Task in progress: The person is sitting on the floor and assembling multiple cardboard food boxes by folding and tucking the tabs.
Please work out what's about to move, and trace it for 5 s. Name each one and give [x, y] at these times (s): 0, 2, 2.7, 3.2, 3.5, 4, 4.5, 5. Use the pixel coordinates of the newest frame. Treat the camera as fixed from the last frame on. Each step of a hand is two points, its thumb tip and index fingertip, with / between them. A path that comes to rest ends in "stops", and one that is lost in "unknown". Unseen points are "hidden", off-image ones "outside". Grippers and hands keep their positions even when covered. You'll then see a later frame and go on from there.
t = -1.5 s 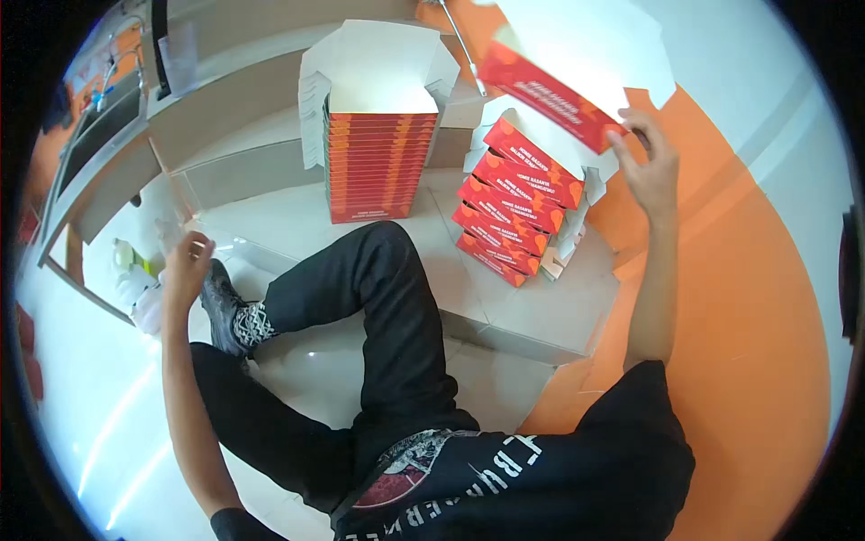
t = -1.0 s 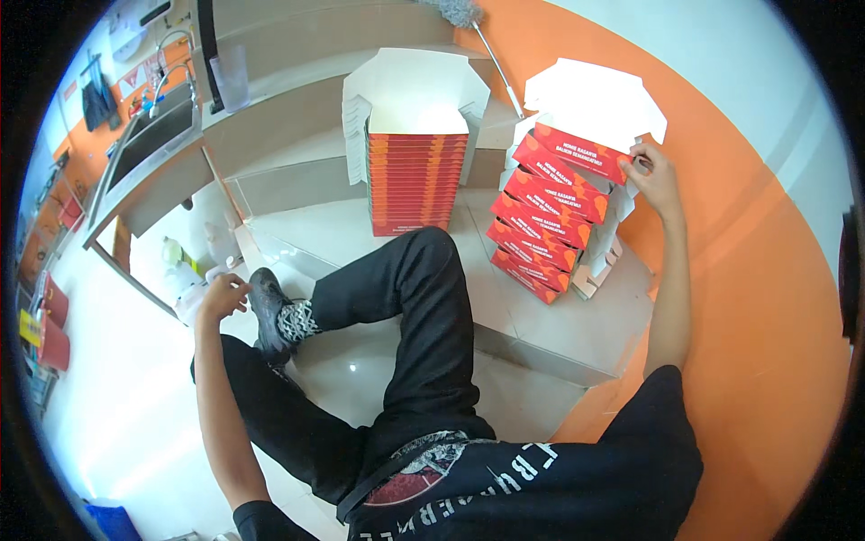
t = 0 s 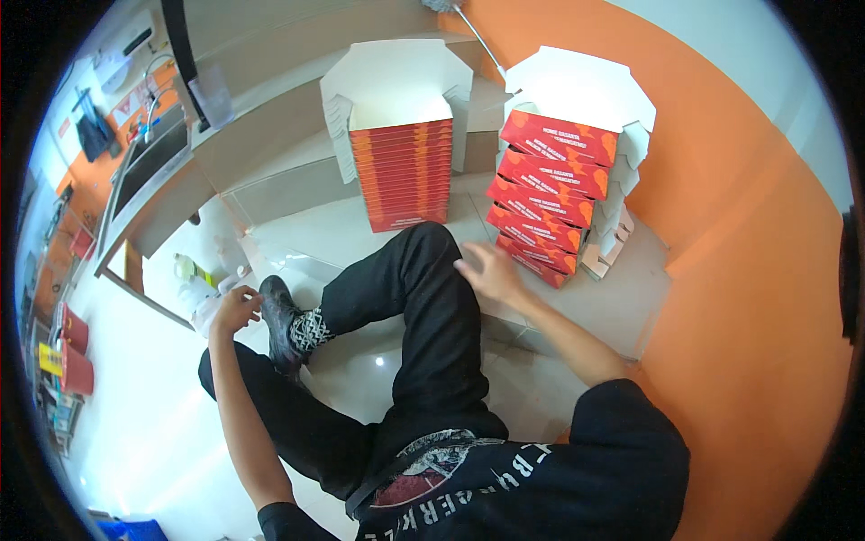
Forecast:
flat red and white box blank: [610, 243] [610, 243] [606, 242] [606, 241] [606, 240] [611, 228] [706, 138] [538, 161]
left hand: [261, 297]/[257, 300] [272, 309]/[270, 310] [274, 308]/[272, 309] [275, 307]/[272, 307] [276, 306]/[273, 307] [277, 309]/[273, 310] [279, 306]/[275, 306] [204, 309]/[249, 276]
right hand: [462, 263]/[465, 240] [595, 272]/[596, 261] [597, 269]/[596, 262] [596, 271]/[596, 260] [599, 266]/[597, 255] [617, 232]/[617, 227] [745, 156]/[748, 152] [602, 236]/[590, 214]

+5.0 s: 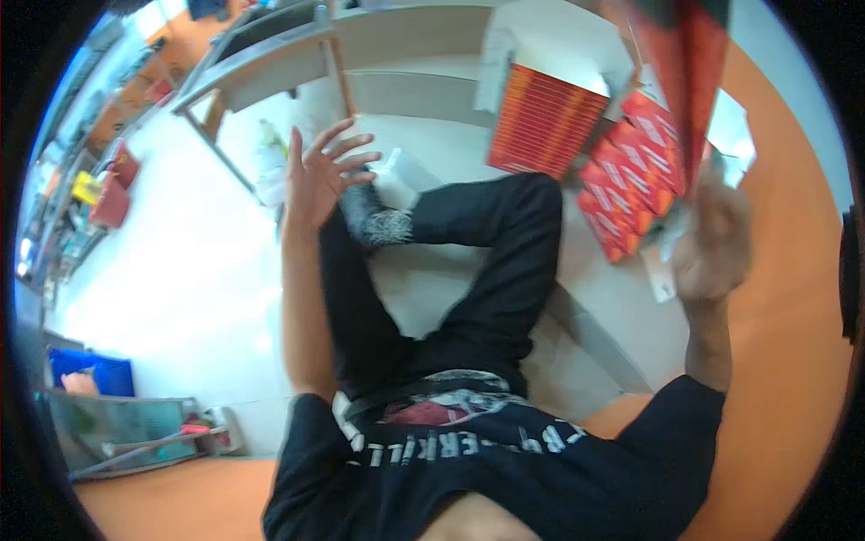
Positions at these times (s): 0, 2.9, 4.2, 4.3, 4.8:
flat red and white box blank: [683, 74] [355, 235] [332, 279] [332, 280] [342, 269]
right hand: [699, 196]/[699, 162] [665, 94]/[647, 50] [393, 260]/[394, 234] [395, 269]/[402, 241] [414, 299]/[407, 277]

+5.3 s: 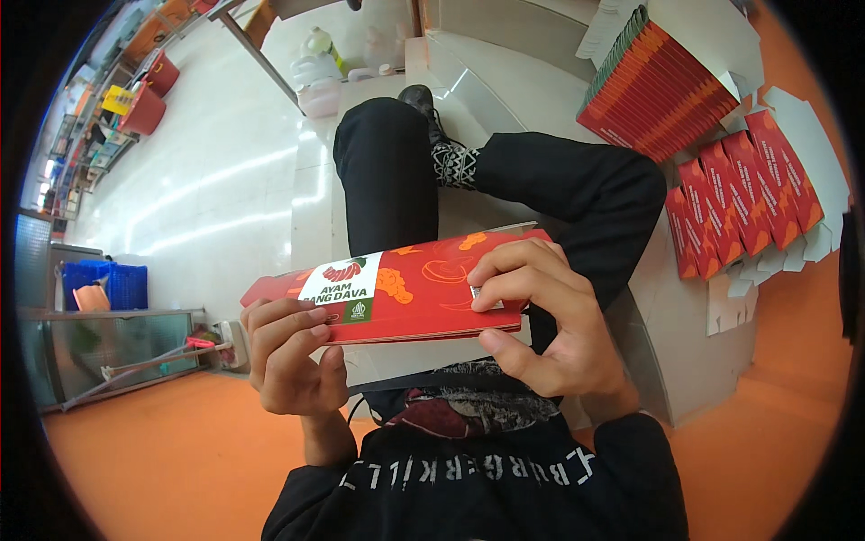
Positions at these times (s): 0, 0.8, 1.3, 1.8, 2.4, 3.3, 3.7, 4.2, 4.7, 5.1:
flat red and white box blank: [412, 322] [415, 325] [408, 323] [395, 323] [395, 321] [463, 304] [456, 290] [445, 283] stops
left hand: [342, 340]/[319, 328] [355, 316]/[319, 310] [358, 319]/[321, 308] [362, 320]/[327, 308] [365, 318]/[327, 309] [270, 277]/[271, 273] [246, 249]/[244, 232] [243, 241]/[233, 223] stops
right hand: [497, 336]/[494, 306] [483, 334]/[475, 289] [489, 334]/[481, 291] [489, 333]/[478, 291] [490, 333]/[480, 292] [661, 263]/[667, 252] [707, 315]/[715, 312] stops

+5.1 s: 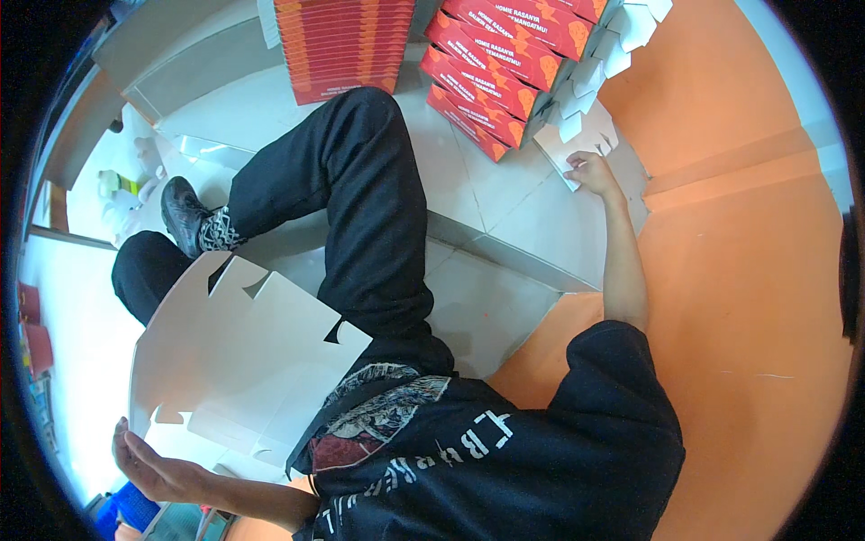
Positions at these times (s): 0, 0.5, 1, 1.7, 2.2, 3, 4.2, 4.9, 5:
flat red and white box blank: [245, 358] [245, 358] [244, 359] [243, 357] [245, 358] [218, 344] hidden [199, 450] [199, 449]
flat red and white box blank: [577, 141] [577, 141] [577, 141] [577, 141] [584, 137] hidden [179, 367] [175, 358] [176, 357]
left hand: [123, 437]/[116, 423] [124, 439]/[114, 426] [124, 438]/[114, 428] [123, 441]/[115, 430] [125, 437]/[117, 427] [118, 314]/[93, 308] [166, 410]/[154, 404] [155, 416]/[161, 412] [154, 416]/[161, 412]
right hand: [565, 176]/[568, 161] [569, 185]/[574, 168] [572, 185]/[575, 171] [576, 183]/[578, 174] [591, 158]/[586, 146] unknown

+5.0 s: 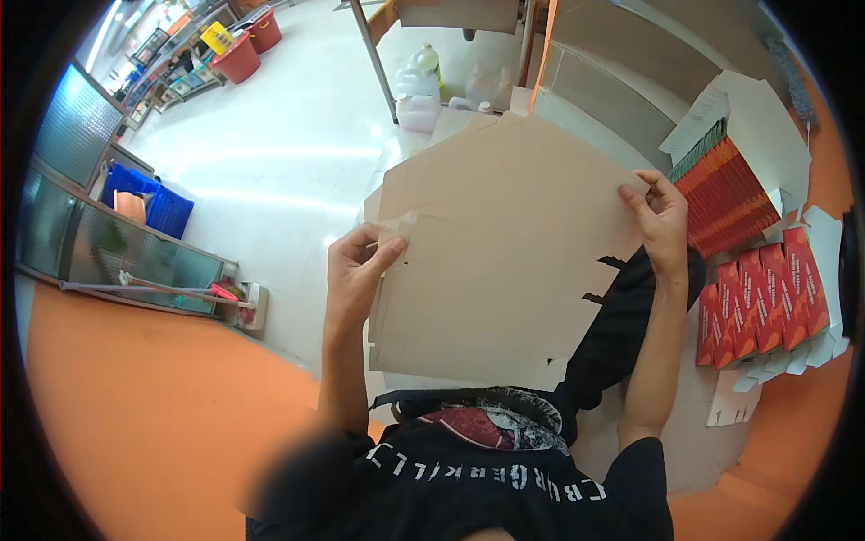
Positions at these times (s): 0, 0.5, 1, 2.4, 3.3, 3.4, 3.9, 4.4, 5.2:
flat red and white box blank: [503, 250] [513, 252] [509, 244] [483, 268] [484, 267] [485, 267] [478, 267] [475, 269] hidden
flat red and white box blank: [734, 400] [734, 400] [734, 400] [734, 400] [737, 397] [740, 395] [809, 411] [761, 388] [482, 272]
left hand: [398, 239]/[401, 243] [386, 227]/[402, 232] [377, 222]/[399, 227] [369, 245]/[367, 226] [370, 240]/[368, 219] [370, 241]/[368, 219] [363, 239]/[358, 222] [371, 251]/[355, 229] [384, 223]/[363, 201]
right hand: [621, 188]/[625, 175] [632, 190]/[631, 184] [639, 175]/[639, 176] [731, 368]/[737, 367] [717, 391]/[722, 382] [724, 391]/[726, 383] unknown

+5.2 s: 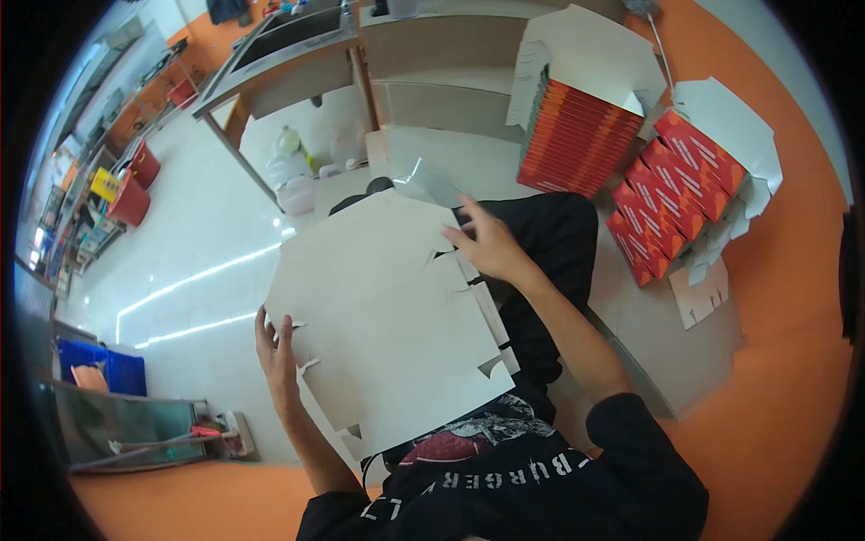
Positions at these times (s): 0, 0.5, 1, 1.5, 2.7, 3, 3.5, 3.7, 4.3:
flat red and white box blank: [385, 318] [392, 312] [392, 306] [362, 261] [325, 218] [383, 307] [385, 304] [388, 303] [388, 288]
left hand: [289, 315]/[269, 303] [296, 317]/[275, 266] [296, 302]/[277, 262] [256, 276]/[227, 231] [185, 275]/[152, 223] [293, 295]/[284, 255] [287, 298]/[264, 266] [335, 389]/[318, 375] [354, 404]/[344, 379]
right hand: [447, 236]/[460, 204] [447, 245]/[433, 195] [451, 243]/[429, 191] [452, 207]/[435, 152] [489, 169]/[472, 77] [448, 248]/[429, 201] [457, 236]/[447, 194] [489, 328]/[480, 299] [492, 361]/[477, 332]

